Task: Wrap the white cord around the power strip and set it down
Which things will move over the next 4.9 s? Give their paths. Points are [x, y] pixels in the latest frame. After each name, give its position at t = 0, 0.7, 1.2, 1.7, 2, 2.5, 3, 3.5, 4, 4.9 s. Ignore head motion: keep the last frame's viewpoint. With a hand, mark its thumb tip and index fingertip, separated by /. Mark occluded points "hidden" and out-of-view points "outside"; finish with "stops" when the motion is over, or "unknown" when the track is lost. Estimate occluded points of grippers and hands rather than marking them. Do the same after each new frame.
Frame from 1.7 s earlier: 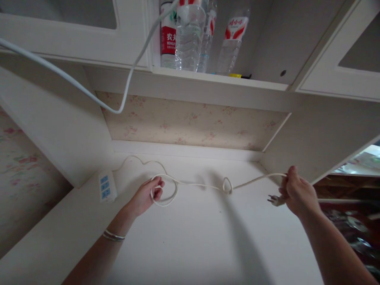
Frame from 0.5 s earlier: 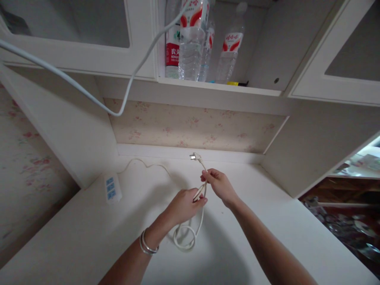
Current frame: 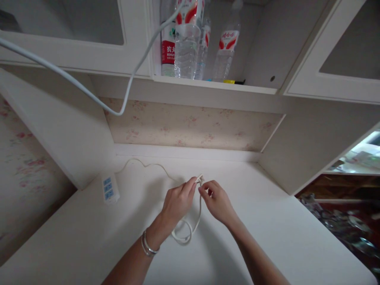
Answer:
white power cord with plug: [191, 215] [195, 201] [200, 215] [199, 208] [204, 209] [223, 199] [191, 208] [189, 223] [185, 219] [193, 215]
left hand: [195, 187]/[197, 178] [183, 183]/[184, 176] [190, 186]/[193, 183] [187, 194]/[187, 193] [179, 192]/[171, 195] [160, 187]/[151, 194] [179, 178]/[182, 184] [188, 210]/[193, 216] [193, 206]/[196, 209] [193, 200]/[196, 205]
right hand: [200, 188]/[200, 191] [199, 195]/[205, 182] [195, 189]/[189, 183] [203, 195]/[200, 195] [219, 198]/[223, 211] [252, 200]/[259, 211] [209, 213]/[212, 214] [194, 219]/[191, 215] [200, 210]/[191, 199] [196, 212]/[196, 197]

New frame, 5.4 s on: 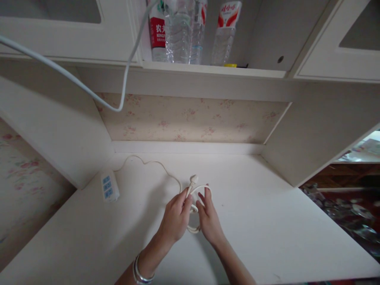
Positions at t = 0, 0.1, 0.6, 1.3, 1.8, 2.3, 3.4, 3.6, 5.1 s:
white power cord with plug: [194, 209] [193, 207] [194, 226] [193, 229] [208, 206] [208, 207] [200, 210] [201, 215] [193, 223]
left hand: [191, 197]/[194, 188] [187, 195]/[187, 183] [183, 200]/[184, 212] [188, 208]/[183, 216] [167, 195]/[161, 203] [165, 183]/[161, 196] [197, 202]/[206, 197] [197, 211]/[206, 200] [191, 209]/[200, 203]
right hand: [200, 202]/[206, 186] [200, 202]/[207, 185] [195, 211]/[186, 198] [209, 215]/[212, 225] [237, 202]/[239, 210] [238, 202]/[226, 196] [198, 210]/[188, 201] [196, 211]/[185, 202] [199, 203]/[190, 196]

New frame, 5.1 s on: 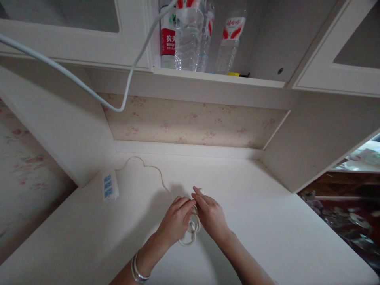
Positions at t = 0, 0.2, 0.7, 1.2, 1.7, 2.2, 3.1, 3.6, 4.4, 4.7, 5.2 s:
white power cord with plug: [193, 223] [194, 224] [193, 217] [198, 219] [197, 217] [192, 235] [205, 222] [209, 216] [222, 206] [210, 201] [198, 225]
left hand: [192, 209]/[201, 204] [191, 208]/[200, 202] [190, 201]/[195, 196] [193, 204]/[199, 196] [186, 200]/[189, 191] [191, 212]/[197, 210] [167, 190]/[163, 198] [173, 194]/[166, 200] [176, 203]/[172, 211] [182, 192]/[178, 201] [193, 200]/[199, 195]
right hand: [199, 204]/[191, 196] [199, 202]/[192, 195] [199, 207]/[192, 199] [199, 198]/[200, 186] [201, 201]/[201, 185] [195, 211]/[193, 218] [235, 232]/[239, 241] [233, 213]/[233, 222] [243, 200]/[237, 191] [221, 205]/[211, 194] [200, 207]/[191, 198]

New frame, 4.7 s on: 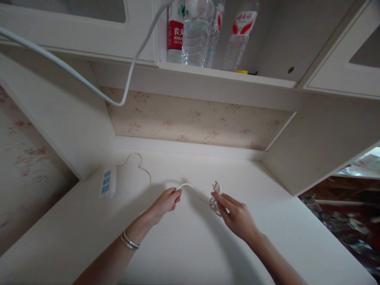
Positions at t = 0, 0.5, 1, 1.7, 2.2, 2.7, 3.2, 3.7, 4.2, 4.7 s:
white power cord with plug: [211, 201] [198, 224] [192, 226] [189, 226] [190, 219] [192, 214] [197, 226] [199, 231] [189, 236] [198, 217]
left hand: [182, 191]/[178, 200] [194, 199]/[200, 194] [193, 206]/[196, 206] [191, 203]/[196, 192] [190, 195]/[194, 191] [188, 191]/[186, 182] [192, 199]/[193, 195] [193, 206]/[192, 209] [195, 210]/[194, 209] [183, 193]/[176, 198]
right hand: [221, 205]/[212, 194] [201, 206]/[192, 197] [195, 201]/[191, 193] [196, 208]/[191, 203] [199, 201]/[199, 188] [202, 206]/[202, 190] [202, 207]/[199, 192] [197, 209]/[195, 206] [197, 216]/[196, 219] [224, 211]/[226, 219]

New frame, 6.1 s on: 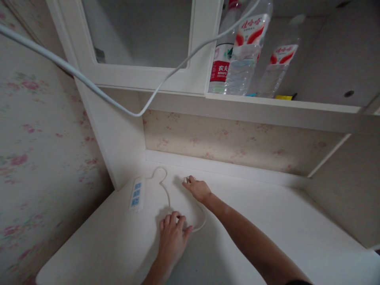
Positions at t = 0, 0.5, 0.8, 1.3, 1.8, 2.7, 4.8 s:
white power cord with plug: [193, 218] [193, 215] [196, 204] [198, 216] [190, 218] [198, 218] [183, 201]
left hand: [188, 225]/[186, 221] [173, 212]/[175, 206] [185, 221]/[195, 213] [194, 227]/[199, 226] [183, 209]/[187, 207] [187, 201]/[184, 208] [184, 194]/[184, 199]
right hand: [191, 188]/[184, 185] [198, 191]/[196, 187] [205, 199]/[198, 199] [195, 206]/[190, 202] [201, 228]/[187, 221] [220, 223]/[208, 216] unknown

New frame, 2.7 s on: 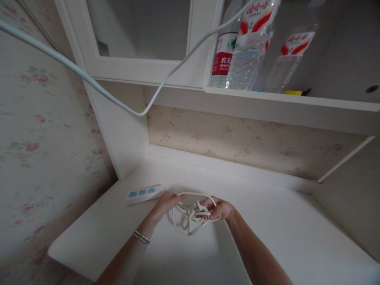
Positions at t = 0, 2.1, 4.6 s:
white power cord with plug: [193, 212] [181, 196] [178, 208]
white power strip with blue sockets: [144, 194] [144, 194] [160, 172]
left hand: [184, 195]/[181, 202] [180, 189]/[180, 193] [182, 213]/[178, 203]

